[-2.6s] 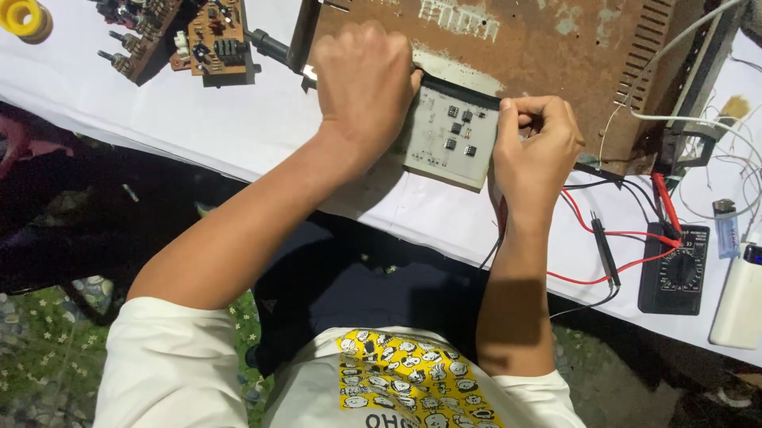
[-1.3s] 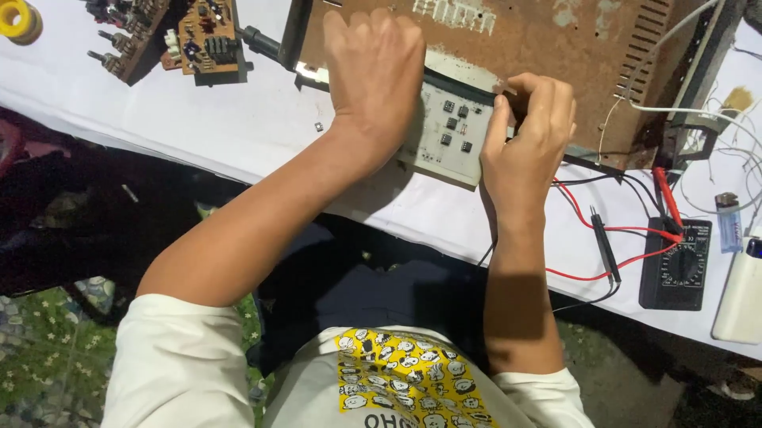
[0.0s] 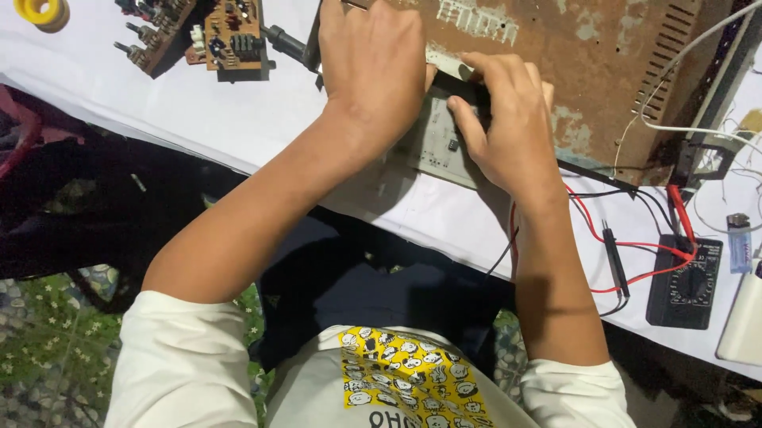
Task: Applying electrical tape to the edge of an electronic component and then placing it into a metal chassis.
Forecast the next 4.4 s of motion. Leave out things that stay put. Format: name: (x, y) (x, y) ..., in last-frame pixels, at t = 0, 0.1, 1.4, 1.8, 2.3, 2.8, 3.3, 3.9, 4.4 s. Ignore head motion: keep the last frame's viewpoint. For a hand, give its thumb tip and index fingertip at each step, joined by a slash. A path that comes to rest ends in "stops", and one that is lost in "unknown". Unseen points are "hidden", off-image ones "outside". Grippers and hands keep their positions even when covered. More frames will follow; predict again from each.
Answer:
pale grey circuit board: (443, 133) (441, 133) (449, 136) (448, 136) (447, 136) (442, 140) (445, 142) (447, 145) (442, 151)
black electrical tape roll: hidden hidden hidden (407, 79) (403, 82) (391, 82) (391, 89) (390, 98) (383, 102)
left hand: (424, 59)/(402, 67) (407, 53)/(401, 72) (418, 73)/(390, 91) (411, 74)/(387, 88) (417, 85)/(382, 100) (412, 85)/(373, 100) (415, 86)/(371, 108) (417, 95)/(373, 121) (411, 101)/(367, 118)
right hand: (454, 101)/(462, 62) (453, 101)/(460, 75) (452, 107)/(465, 99) (450, 114)/(462, 99) (450, 111)/(457, 99) (449, 111)/(452, 101) (454, 103)/(453, 106) (460, 107)/(463, 112) (460, 115)/(462, 118)

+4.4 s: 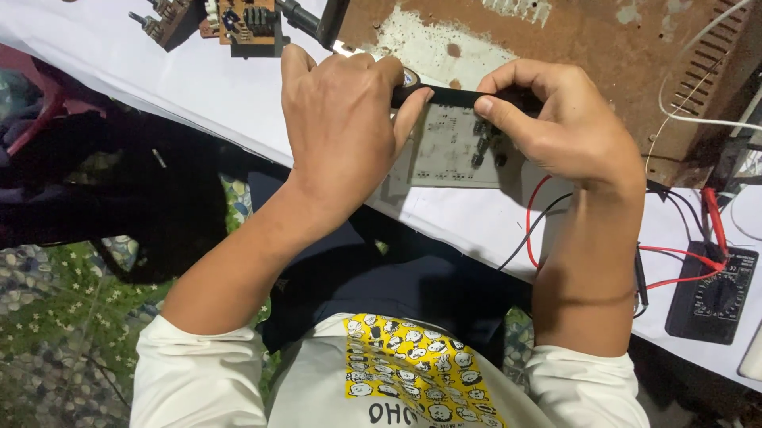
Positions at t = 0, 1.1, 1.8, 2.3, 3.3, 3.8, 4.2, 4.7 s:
pale grey circuit board: (460, 140) (466, 156) (465, 159) (460, 157) (456, 169) (447, 179) (458, 204) (478, 154)
black electrical tape roll: (400, 84) (413, 102) (390, 113) (381, 115) (374, 114) (377, 134) (412, 141) (360, 96)
left hand: (429, 85)/(382, 101) (414, 115)/(402, 134) (409, 120)/(387, 128) (403, 122)/(382, 131) (398, 125)/(379, 128) (396, 148)/(387, 149) (424, 158)/(423, 149) (386, 118)/(367, 120)
right hand: (481, 102)/(483, 106) (469, 114)/(485, 111) (464, 124)/(480, 118) (461, 122)/(477, 118) (456, 130)/(472, 125) (444, 142)/(459, 140) (475, 154)/(482, 148) (479, 118)/(494, 114)

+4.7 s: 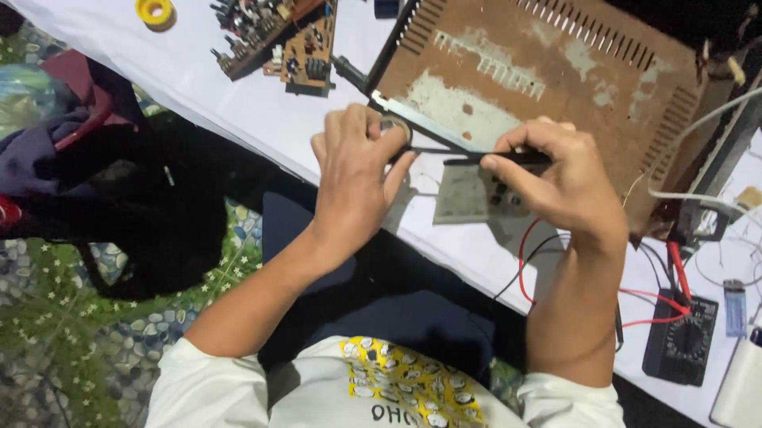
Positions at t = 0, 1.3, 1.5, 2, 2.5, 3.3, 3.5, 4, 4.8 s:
pale grey circuit board: (482, 190) (549, 172) (508, 169) (486, 160) (478, 170) (451, 173) (451, 175) (449, 173) (433, 167)
black electrical tape roll: (391, 133) (228, 109) (296, 111) (344, 119) (334, 92) stops
left hand: (411, 152)/(397, 151) (260, 118)/(245, 121) (327, 128)/(299, 131) (424, 171)/(398, 124) (442, 168)/(450, 165) (403, 158)/(413, 167) (401, 158)/(412, 169) (394, 156)/(407, 165) (380, 163)/(397, 162)
right hand: (485, 161)/(497, 159) (587, 138)/(591, 136) (530, 135)/(536, 136) (501, 134)/(508, 121) (500, 143)/(499, 121) (513, 160)/(512, 153) (519, 163)/(513, 150) (544, 158)/(532, 133) (523, 141)/(525, 144)

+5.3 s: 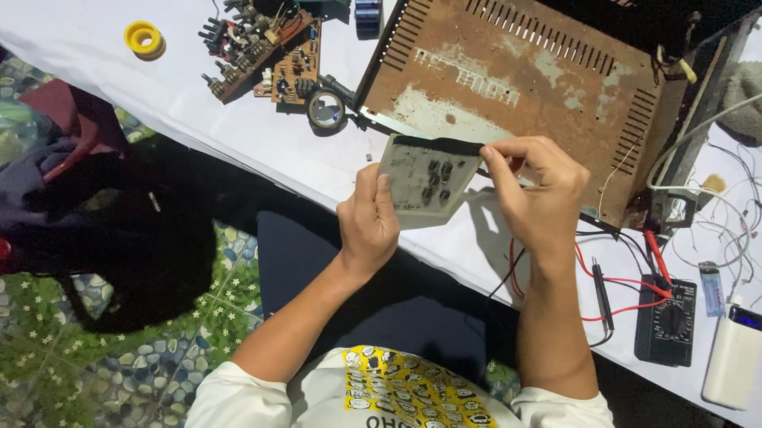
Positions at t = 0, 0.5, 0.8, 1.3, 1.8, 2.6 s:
left hand: (378, 178)/(392, 176) (376, 177)/(389, 174) (399, 185)/(405, 180) (383, 186)/(397, 182) (380, 189)/(397, 189) (376, 190)/(393, 186)
right hand: (485, 146)/(487, 148) (492, 149)/(491, 157) (486, 159)/(480, 166) (488, 149)/(490, 158) (487, 153)/(492, 157) (497, 159)/(501, 162)

